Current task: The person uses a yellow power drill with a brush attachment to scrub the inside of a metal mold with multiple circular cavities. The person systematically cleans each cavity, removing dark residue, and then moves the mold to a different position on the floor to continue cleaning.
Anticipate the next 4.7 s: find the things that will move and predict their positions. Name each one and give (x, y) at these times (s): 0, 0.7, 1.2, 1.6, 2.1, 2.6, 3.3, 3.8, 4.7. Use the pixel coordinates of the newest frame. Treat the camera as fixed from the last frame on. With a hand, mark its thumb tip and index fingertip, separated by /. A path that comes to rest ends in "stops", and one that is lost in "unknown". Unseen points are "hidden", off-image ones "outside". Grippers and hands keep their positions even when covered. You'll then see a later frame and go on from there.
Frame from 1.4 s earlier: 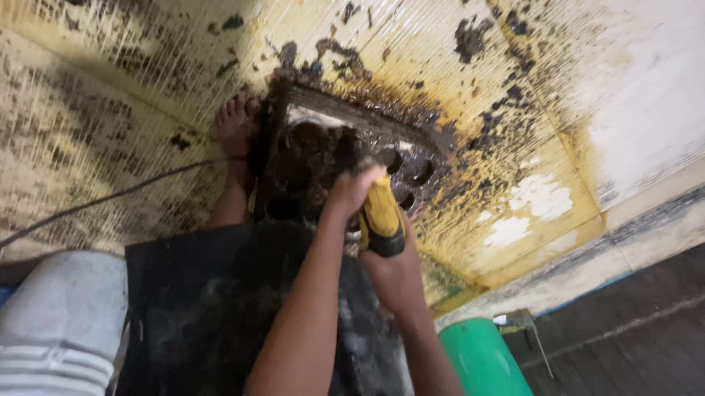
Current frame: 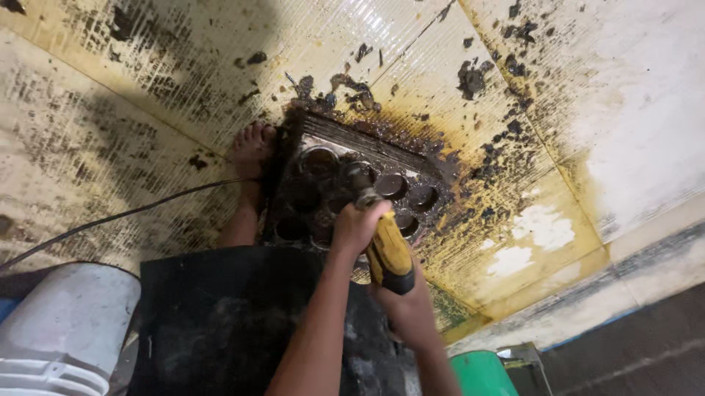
yellow power drill with brush attachment: (387, 243) (336, 235) (346, 232) (359, 220) (364, 214) (362, 222) (360, 208) (368, 215) (369, 212)
left hand: (383, 205)/(377, 217) (328, 206)/(335, 211) (346, 187)/(349, 194) (352, 184)/(349, 199) (356, 184)/(352, 203) (356, 186)/(358, 203) (356, 178)/(359, 194) stops
right hand: (368, 288)/(380, 244) (332, 293)/(363, 240) (337, 279)/(368, 225) (340, 280)/(352, 226) (339, 279)/(346, 229) (343, 283)/(360, 226) (346, 263)/(372, 212) (354, 262)/(379, 210) (353, 265)/(384, 214)

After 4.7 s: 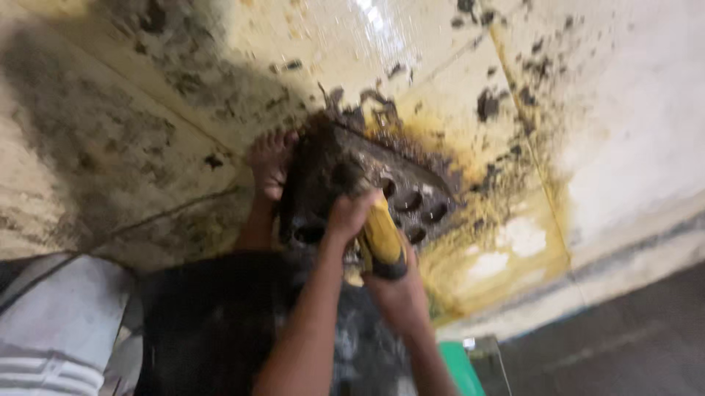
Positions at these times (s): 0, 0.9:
left hand: (371, 200)/(365, 213) (375, 196)/(369, 197)
right hand: (366, 278)/(397, 233) (358, 274)/(359, 259)

